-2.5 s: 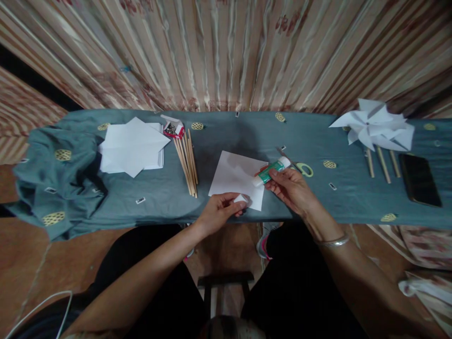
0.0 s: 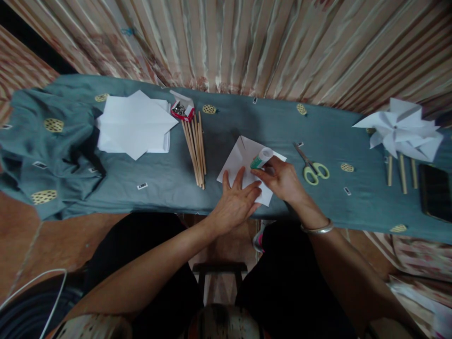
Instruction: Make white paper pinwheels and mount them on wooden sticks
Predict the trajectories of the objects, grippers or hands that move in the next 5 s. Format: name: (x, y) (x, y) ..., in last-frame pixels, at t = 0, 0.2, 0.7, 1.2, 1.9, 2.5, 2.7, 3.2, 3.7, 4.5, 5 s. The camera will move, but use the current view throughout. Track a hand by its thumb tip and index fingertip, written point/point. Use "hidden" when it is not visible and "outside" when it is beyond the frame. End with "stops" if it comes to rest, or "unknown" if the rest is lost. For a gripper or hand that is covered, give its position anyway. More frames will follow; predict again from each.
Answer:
green and white glue stick: (260, 159) (260, 159) (262, 157) (264, 159) (263, 161) (292, 147) (297, 147) (271, 165) (266, 167) (199, 150) (181, 157)
white glue stick cap: hidden hidden hidden hidden hidden hidden hidden (241, 179) (239, 180) (182, 162) (166, 168)
left hand: (261, 205)/(261, 194) (260, 205)/(261, 194) (260, 205)/(260, 194) (260, 205)/(260, 194) (260, 205)/(260, 195) (260, 205)/(259, 195) (261, 203)/(261, 193) (248, 186)/(248, 175) (246, 187)/(246, 176) (191, 163)/(190, 155) (190, 176)/(176, 148)
right hand: (254, 170)/(256, 168) (253, 169)/(255, 166) (254, 168)/(258, 166) (256, 169)/(260, 168) (255, 171)/(259, 170) (277, 153)/(276, 154) (298, 144)/(282, 152) (273, 165)/(267, 166) (264, 171)/(260, 168) (264, 169)/(261, 167) (273, 205)/(265, 186)

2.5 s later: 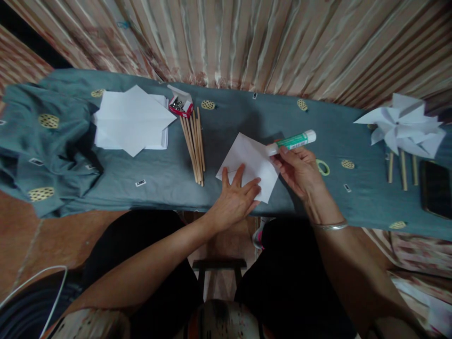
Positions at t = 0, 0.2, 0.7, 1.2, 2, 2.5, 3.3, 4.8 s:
green and white glue stick: (292, 143) (296, 144) (270, 162) (265, 164) (198, 147) (179, 154) stops
white glue stick cap: hidden hidden (239, 176) (237, 177) (180, 159) (164, 165) stops
left hand: (259, 202)/(259, 192) (260, 200)/(260, 190) (247, 183)/(247, 172) (245, 184)/(245, 173) (189, 160)/(188, 152) (188, 173)/(173, 145) (251, 191)/(251, 188) (245, 199)/(251, 195)
right hand: (277, 150)/(275, 151) (298, 140)/(281, 148) (272, 162)/(266, 163) (263, 168)/(259, 165) (263, 166)/(260, 164) (272, 202)/(264, 183) (270, 200)/(265, 185) (258, 191)/(257, 194)

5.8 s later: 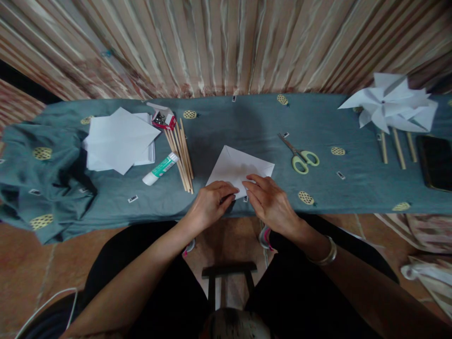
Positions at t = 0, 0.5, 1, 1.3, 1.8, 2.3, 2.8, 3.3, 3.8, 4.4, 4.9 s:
white paper square with diagonal cuts: (239, 176) (239, 175) (239, 176) (241, 175) (241, 176) (241, 177) (239, 178) (242, 179) (250, 179) (237, 176) (236, 174)
left hand: (234, 195)/(240, 193) (234, 195)/(240, 193) (233, 195)/(240, 192) (233, 195)/(240, 193) (235, 203)/(239, 188) (229, 203)/(236, 187) (229, 204)/(236, 188) (219, 197)/(233, 182) (219, 180)/(233, 159) (242, 205)/(244, 194) (238, 201)/(238, 200)
right hand: (250, 192)/(238, 186) (251, 190)/(236, 180) (250, 190)/(233, 181) (267, 173)/(255, 160) (266, 167)/(262, 151) (255, 187)/(241, 183) (251, 189)/(236, 186) (267, 168)/(263, 156) (280, 181)/(277, 175) (269, 198)/(252, 183) (268, 195)/(250, 184)

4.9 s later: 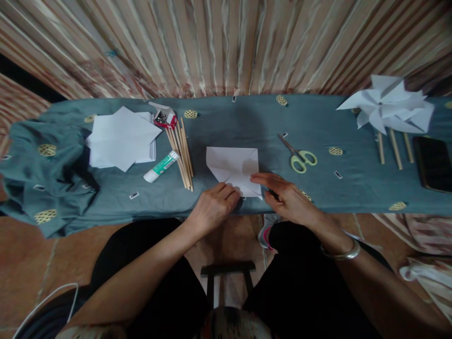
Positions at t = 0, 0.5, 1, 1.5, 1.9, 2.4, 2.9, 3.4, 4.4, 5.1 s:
left hand: (236, 199)/(236, 197) (243, 223)/(244, 218) (236, 221)/(238, 216) (230, 214)/(240, 205) (231, 207)/(242, 190) (231, 203)/(242, 188) (232, 202)/(240, 188) stops
right hand: (266, 193)/(248, 181) (252, 194)/(244, 188) (254, 196)/(242, 183) (247, 189)/(242, 189) (243, 185)/(242, 179) (240, 181)/(236, 183) (243, 181)/(234, 182) (243, 180)/(233, 179) (241, 179)/(231, 176) (242, 180)/(229, 174)

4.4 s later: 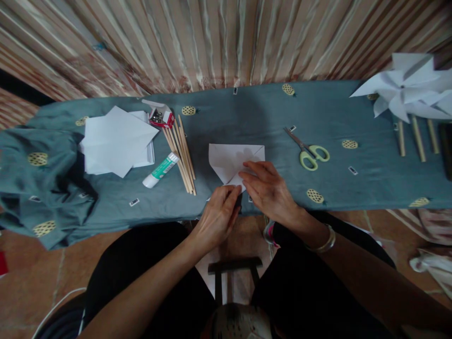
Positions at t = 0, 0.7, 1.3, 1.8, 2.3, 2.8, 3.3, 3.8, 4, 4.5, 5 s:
white paper square with diagonal cuts: (237, 169) (236, 170) (236, 169) (239, 170) (244, 178) (249, 177) (246, 177) (245, 179) (246, 179) (247, 177) (246, 174)
left hand: (238, 207)/(245, 187) (238, 206)/(246, 187) (236, 207)/(245, 189) (235, 205)/(245, 187) (221, 200)/(233, 184) (215, 183)/(225, 161) (248, 211)/(253, 205) (224, 202)/(227, 195) (238, 208)/(242, 201) (238, 206)/(243, 200) (238, 205)/(249, 196)
right hand: (247, 180)/(236, 178) (248, 181)/(233, 175) (249, 184)/(230, 175) (257, 152)/(249, 140) (258, 157)/(255, 153) (275, 176)/(273, 169) (281, 182)/(269, 172) (256, 214)/(251, 185) (259, 214)/(251, 187) (259, 206)/(252, 184) (255, 190)/(251, 183)

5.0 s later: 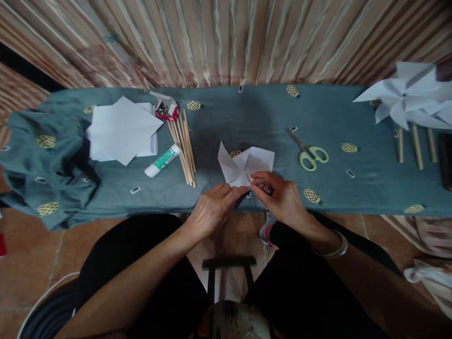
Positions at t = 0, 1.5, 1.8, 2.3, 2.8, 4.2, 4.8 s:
left hand: (236, 199)/(247, 190) (238, 200)/(248, 194) (238, 199)/(248, 194) (238, 200)/(248, 193) (237, 201)/(248, 194) (229, 189)/(237, 170) (250, 202)/(251, 191)
right hand: (254, 185)/(250, 179) (256, 189)/(238, 182) (256, 188)/(240, 181) (255, 187)/(237, 177) (254, 188)/(238, 178) (276, 164)/(275, 154) (286, 184)/(286, 168)

